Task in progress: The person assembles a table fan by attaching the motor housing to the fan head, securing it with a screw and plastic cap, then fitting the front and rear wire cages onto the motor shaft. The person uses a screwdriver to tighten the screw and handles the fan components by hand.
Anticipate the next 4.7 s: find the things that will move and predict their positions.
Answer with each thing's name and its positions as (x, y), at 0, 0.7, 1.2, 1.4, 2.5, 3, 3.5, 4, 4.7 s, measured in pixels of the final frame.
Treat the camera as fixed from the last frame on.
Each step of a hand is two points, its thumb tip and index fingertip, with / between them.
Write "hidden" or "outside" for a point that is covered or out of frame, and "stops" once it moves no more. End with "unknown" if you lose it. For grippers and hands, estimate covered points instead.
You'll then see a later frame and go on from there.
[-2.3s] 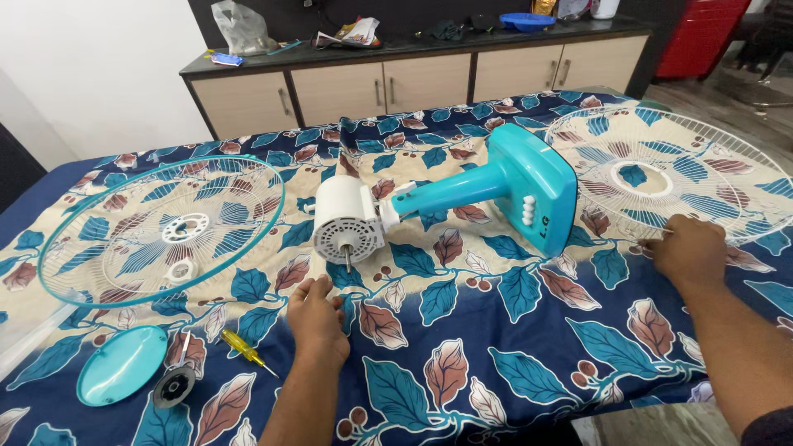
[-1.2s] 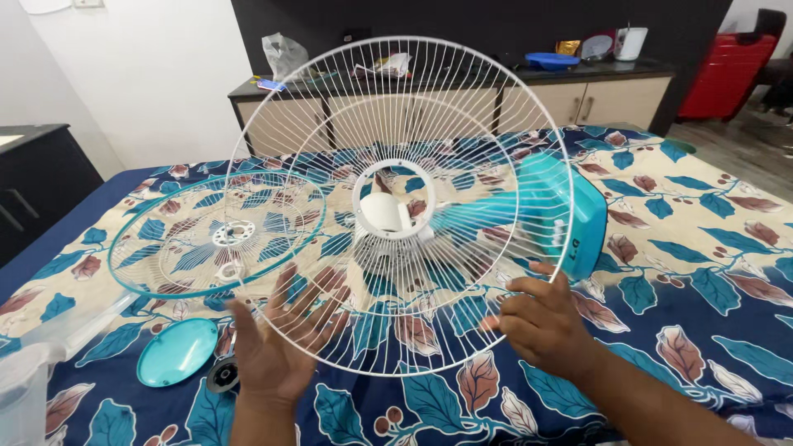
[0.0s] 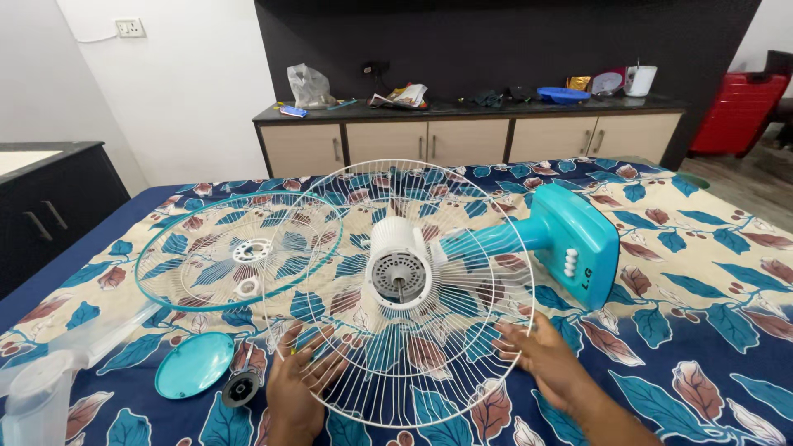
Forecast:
white wire fan cage: (400, 287) (406, 297) (408, 308) (399, 312) (704, 251) (700, 289) stops
teal-rimmed wire fan cage: (244, 249) (244, 249) (244, 249) (244, 249) (244, 249) (244, 249) (247, 248) (271, 224) (414, 280)
white plastic lock nut: (248, 287) (248, 287) (248, 287) (248, 287) (248, 287) (248, 287) (248, 287) (256, 276) (427, 346)
left hand: (303, 354)/(301, 325) (259, 345)/(311, 328) (228, 326)/(281, 319) (255, 341)/(285, 327) (313, 330)/(304, 325) (238, 284)/(250, 300) (246, 285)/(242, 290) (264, 308)/(261, 297) (346, 361)/(269, 348)
right hand: (508, 327)/(520, 305) (518, 360)/(503, 322) (548, 335)/(514, 305) (570, 292)/(505, 293) (750, 325)/(717, 312) (654, 338)/(681, 342) (551, 347)/(552, 341) (486, 333)/(480, 333) (505, 359)/(493, 308)

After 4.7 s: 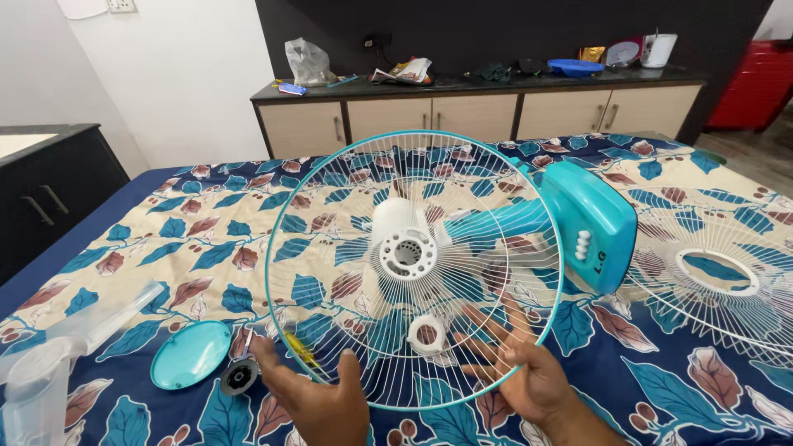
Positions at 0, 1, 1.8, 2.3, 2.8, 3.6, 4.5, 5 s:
teal-rimmed wire fan cage: (411, 265) (398, 277) (391, 286) (390, 275) (388, 264) (374, 227) (381, 212) (378, 230)
teal fan body with white motor: (518, 221) (518, 221) (518, 221) (518, 221) (514, 217) (500, 214) stops
white plastic lock nut: (426, 334) (196, 328) (163, 386) stops
left hand: (340, 353)/(256, 342) (209, 330)/(187, 313) (292, 335)/(302, 324) (294, 359)/(299, 322) (291, 358)/(293, 319) (302, 323)/(295, 293) (362, 323)/(352, 309) (385, 303)/(335, 274)
right hand: (508, 348)/(495, 293) (511, 336)/(486, 296) (512, 343)/(481, 297) (561, 294)/(578, 288) (584, 255)/(626, 251) (579, 204)/(626, 187) (584, 197)/(629, 186) (586, 201)/(632, 190)

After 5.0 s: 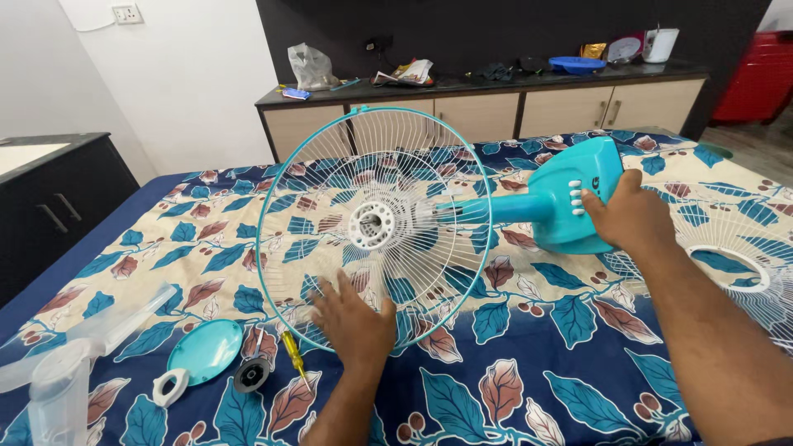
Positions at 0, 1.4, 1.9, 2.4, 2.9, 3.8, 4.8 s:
teal-rimmed wire fan cage: (373, 228) (388, 223) (394, 221) (404, 215) (404, 209) (407, 198) (407, 193)
left hand: (384, 300)/(334, 272) (388, 207)/(380, 207) (401, 214)/(392, 213) (409, 202)/(401, 202) (402, 229)/(401, 187) (310, 226)/(325, 227) (292, 240)/(321, 236)
right hand: (584, 196)/(632, 184) (494, 260)/(496, 245) (498, 265)/(501, 251) (510, 255)/(513, 243) (514, 225)/(505, 237) (518, 207)/(505, 213) (499, 218)/(519, 196)

